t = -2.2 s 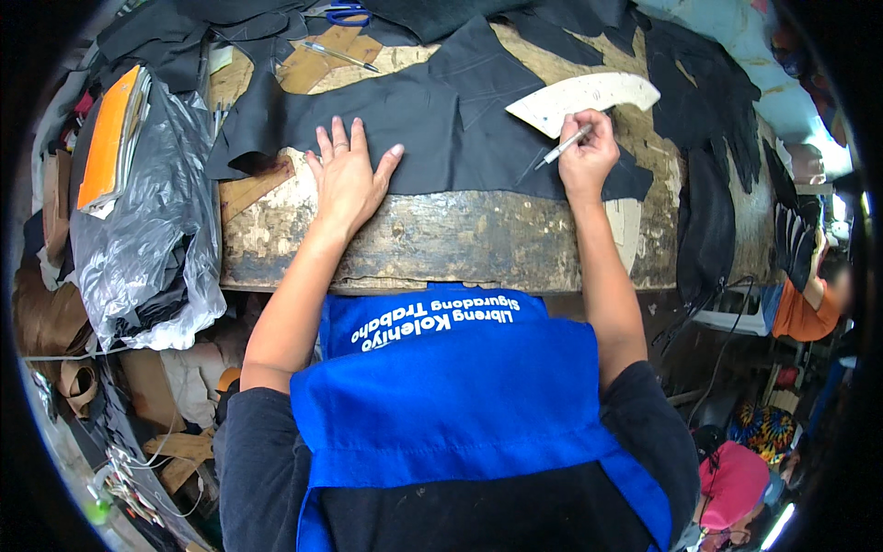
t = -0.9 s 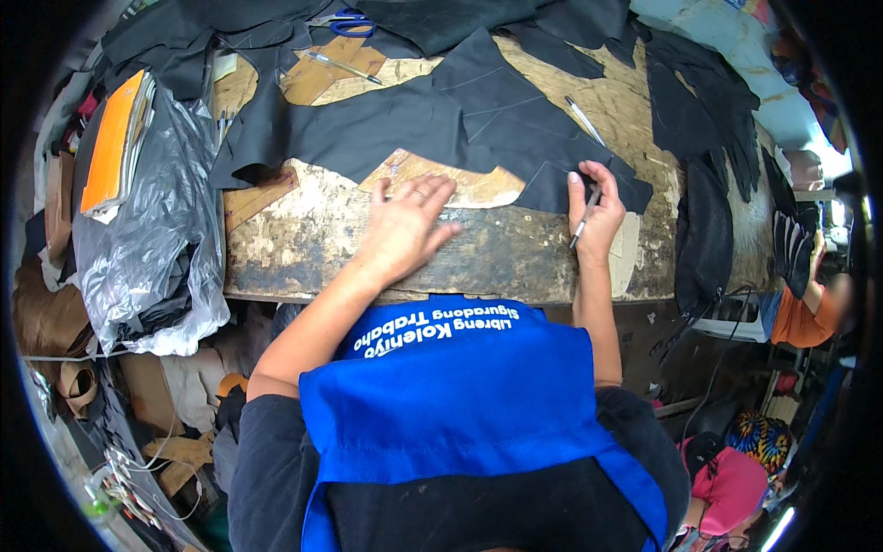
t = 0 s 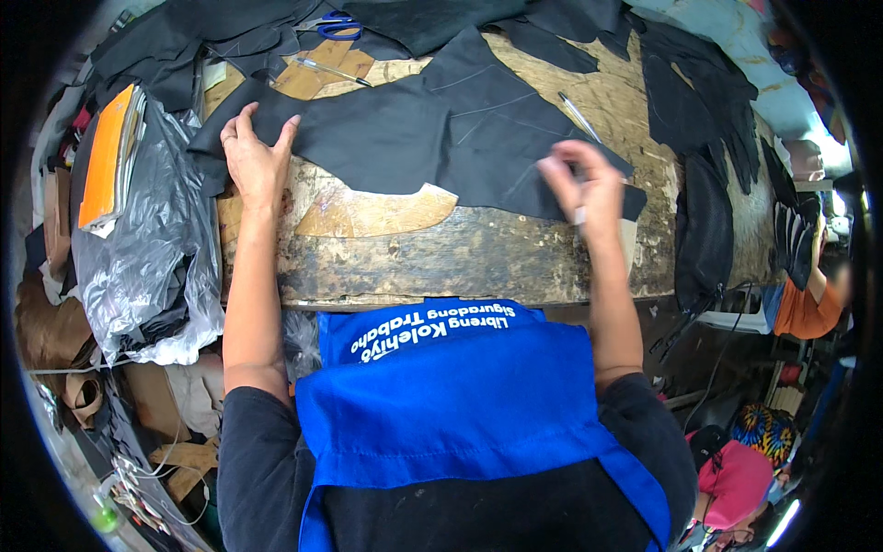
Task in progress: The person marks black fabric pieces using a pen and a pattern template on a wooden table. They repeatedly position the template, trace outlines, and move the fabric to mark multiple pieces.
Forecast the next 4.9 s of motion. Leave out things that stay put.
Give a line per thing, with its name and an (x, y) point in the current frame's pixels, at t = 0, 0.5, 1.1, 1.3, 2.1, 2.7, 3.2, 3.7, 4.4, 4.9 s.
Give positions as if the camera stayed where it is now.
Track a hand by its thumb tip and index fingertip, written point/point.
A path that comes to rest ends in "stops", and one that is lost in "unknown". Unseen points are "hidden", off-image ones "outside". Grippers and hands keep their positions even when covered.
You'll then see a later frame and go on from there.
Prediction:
curved cardboard pattern template, white on one side: (378, 213) (342, 224) (528, 157) (559, 123) (584, 45) (576, 159) (363, 165) (396, 162) (394, 165) (403, 161)
large black fabric piece with traced outlines: (430, 134) (421, 137) (418, 138) (419, 136) (418, 146) (412, 117) stops
clear pen with black cap: (579, 210) (402, 225) (621, 154) (650, 163) (695, 183) (666, 226) (406, 257) (517, 209) (591, 161) (423, 141)
left hand: (294, 121)/(253, 106) (252, 130)/(190, 145) (212, 157)/(181, 157) (211, 156)/(184, 156) (195, 158)/(181, 158) (457, 266)/(439, 192) (349, 184)/(383, 181) (454, 229)/(440, 176) (464, 229)/(440, 173) (469, 230)/(441, 180)
right hand: (539, 170)/(552, 152) (389, 234)/(391, 198) (583, 155)/(589, 132) (617, 120)/(629, 104) (658, 107)/(669, 94) (651, 175)/(662, 178) (389, 245)/(391, 242) (485, 193)/(483, 186) (545, 126)/(529, 116) (385, 171)/(387, 168)

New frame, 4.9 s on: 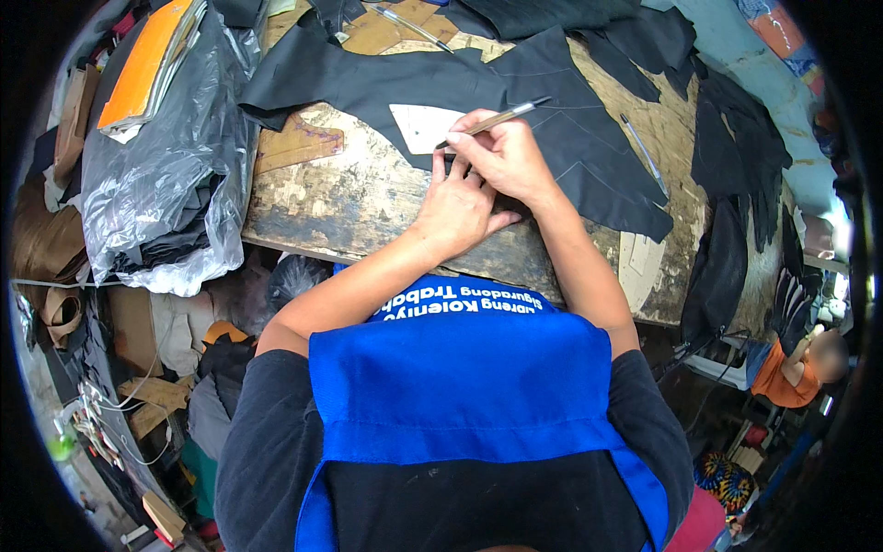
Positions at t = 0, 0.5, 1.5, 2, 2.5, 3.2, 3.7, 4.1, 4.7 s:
clear pen with black cap: (497, 120) (446, 113) (449, 107) (419, 112) (399, 86) (570, 151) (573, 172) (572, 163) (449, 129)
left hand: (514, 218)/(496, 162) (508, 214)/(502, 166) (510, 221)/(504, 174) (508, 216)/(502, 161) (503, 212)/(498, 159) (507, 214)/(495, 153) (515, 156)/(492, 148) (527, 121)/(495, 141) (525, 89)/(507, 111)
right hand: (453, 138)/(453, 136) (411, 133)/(414, 132) (420, 135)/(424, 137) (399, 132)/(407, 129) (385, 100)/(391, 100) (542, 145)/(546, 148) (536, 168)/(537, 171) (547, 162)/(550, 167) (419, 142)/(420, 137)

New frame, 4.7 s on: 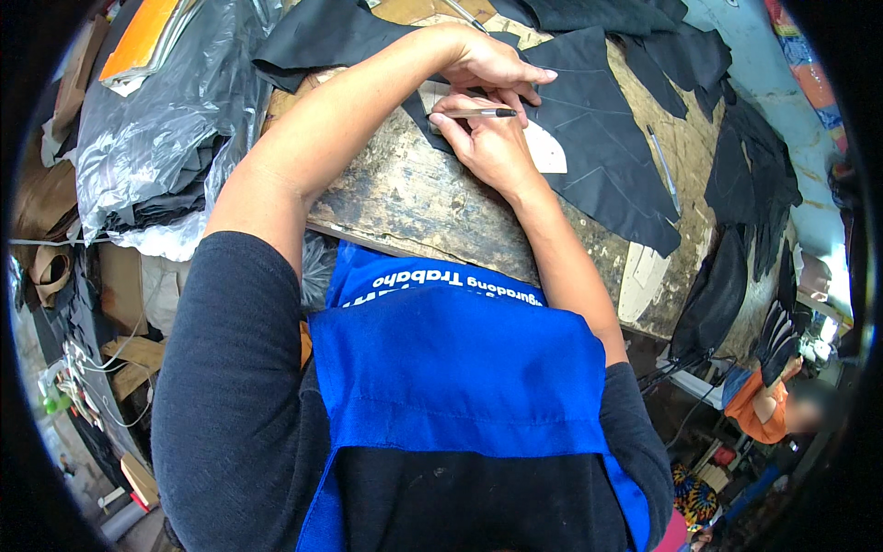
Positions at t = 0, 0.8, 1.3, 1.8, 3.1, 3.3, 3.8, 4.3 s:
clear pen with black cap: (476, 113) (532, 123) (579, 157) (586, 159) (591, 178) (589, 182) (595, 175) (602, 173)
left hand: (561, 84)/(535, 103) (557, 92)/(528, 99) (555, 102)/(529, 106) (519, 150)/(522, 141) (505, 153)/(520, 146) (502, 157)/(519, 145) (498, 169)/(516, 138) (512, 188)/(530, 154)
right hand: (443, 122)/(445, 117) (506, 136)/(507, 133) (543, 154)/(546, 156) (550, 159)/(552, 164) (553, 169)/(551, 168) (554, 171)/(552, 169) (565, 167)/(567, 169) (559, 163)/(562, 167)

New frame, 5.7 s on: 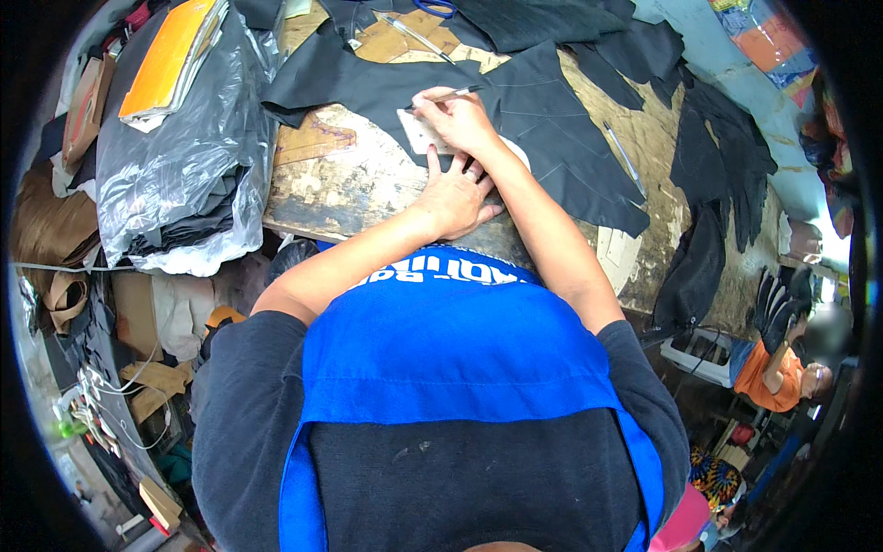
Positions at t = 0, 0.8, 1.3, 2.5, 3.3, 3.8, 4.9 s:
curved cardboard pattern template, white on one side: (430, 134) (430, 134) (430, 134) (430, 134) (454, 196) stops
clear pen with black cap: (447, 97) (506, 118) (570, 177) (593, 180) (507, 116) (513, 118) (642, 230)
right hand: (420, 103)/(419, 103) (480, 120)/(479, 122) (546, 167)/(545, 169) (565, 162)/(564, 162) (473, 121)/(476, 123) (477, 119)/(479, 125) (620, 210)/(617, 213)

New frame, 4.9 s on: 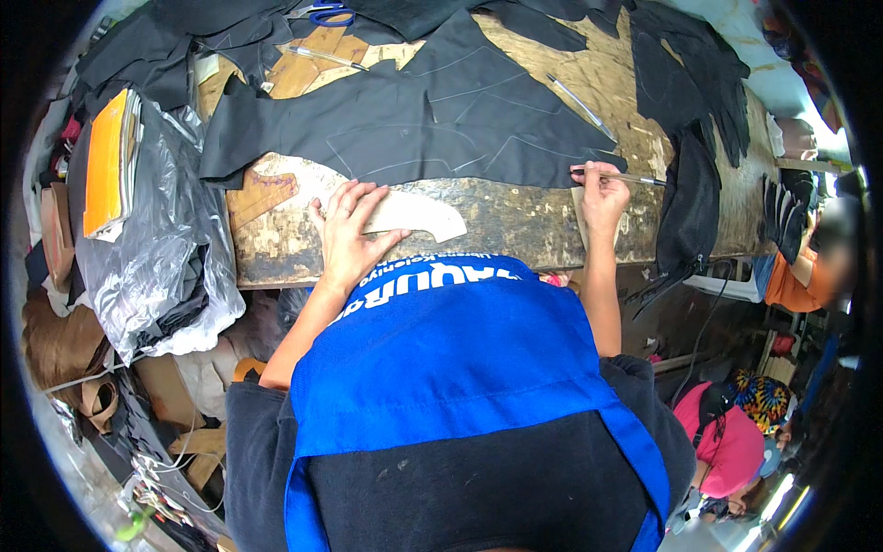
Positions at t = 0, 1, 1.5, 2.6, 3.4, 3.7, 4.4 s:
curved cardboard pattern template, white on one side: (406, 211) (500, 152) (669, 186) (652, 188) stops
clear pen with black cap: (621, 177) (535, 224) (662, 230) (603, 169) (587, 123) (520, 89) (567, 113)
clear ballpoint pen: (581, 106) (581, 106) (581, 106) (581, 106) (581, 106) (492, 45) (293, 61)
left hand: (403, 234)/(384, 192) (481, 240)/(481, 171) outside (237, 144)/(206, 145) (278, 218)/(268, 209) (372, 268)/(350, 238) (376, 215)/(343, 174)
right hand: (592, 162)/(590, 165) (538, 193)/(542, 162) (655, 211)/(675, 213) (589, 166)/(613, 153) (595, 111)/(596, 97) (522, 60)/(517, 47) (549, 114)/(568, 109)

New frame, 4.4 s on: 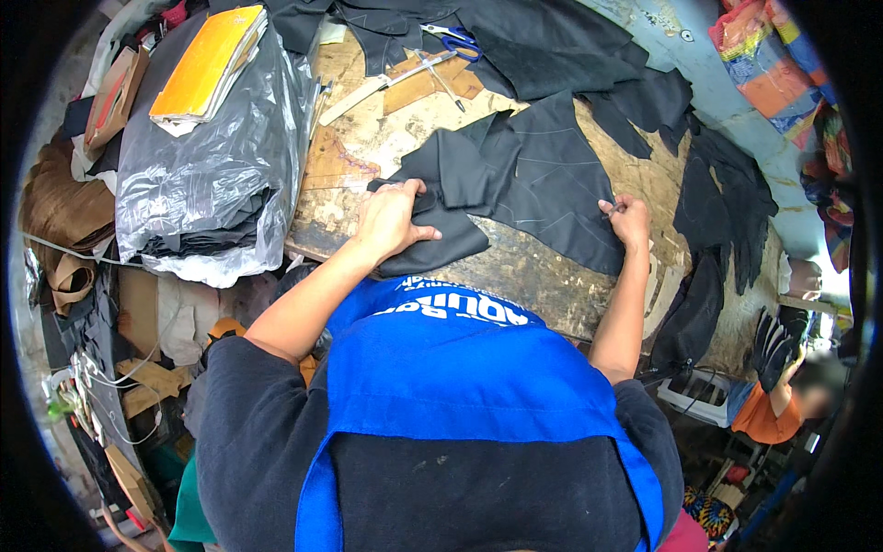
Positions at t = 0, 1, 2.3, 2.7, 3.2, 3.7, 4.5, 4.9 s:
large black fabric piece with traced outlines: (499, 168) (494, 160) (572, 172) (568, 212) (561, 212) stops
clear pen with black cap: (615, 208) (760, 187) (687, 231) (648, 234) (677, 451) (680, 447) (517, 221) (614, 223)
brown taped pattern template with red markings: (338, 168) (338, 168) (338, 168) (338, 168) (338, 168) (338, 168) (331, 153) (272, 122)
left hand: (433, 234)/(419, 187) (262, 77)/(256, 76) (278, 87)/(269, 84) (387, 207)/(361, 157) (385, 221)/(369, 195) (358, 189)/(341, 171) (343, 173)/(311, 140) (271, 143)/(273, 141)
right hand: (600, 204)/(616, 205) (740, 164)/(742, 154) (663, 197)/(689, 203) (633, 190)/(637, 180) (634, 496)/(590, 488) (600, 473)/(577, 487) (484, 222)/(502, 180) (597, 200)/(625, 195)

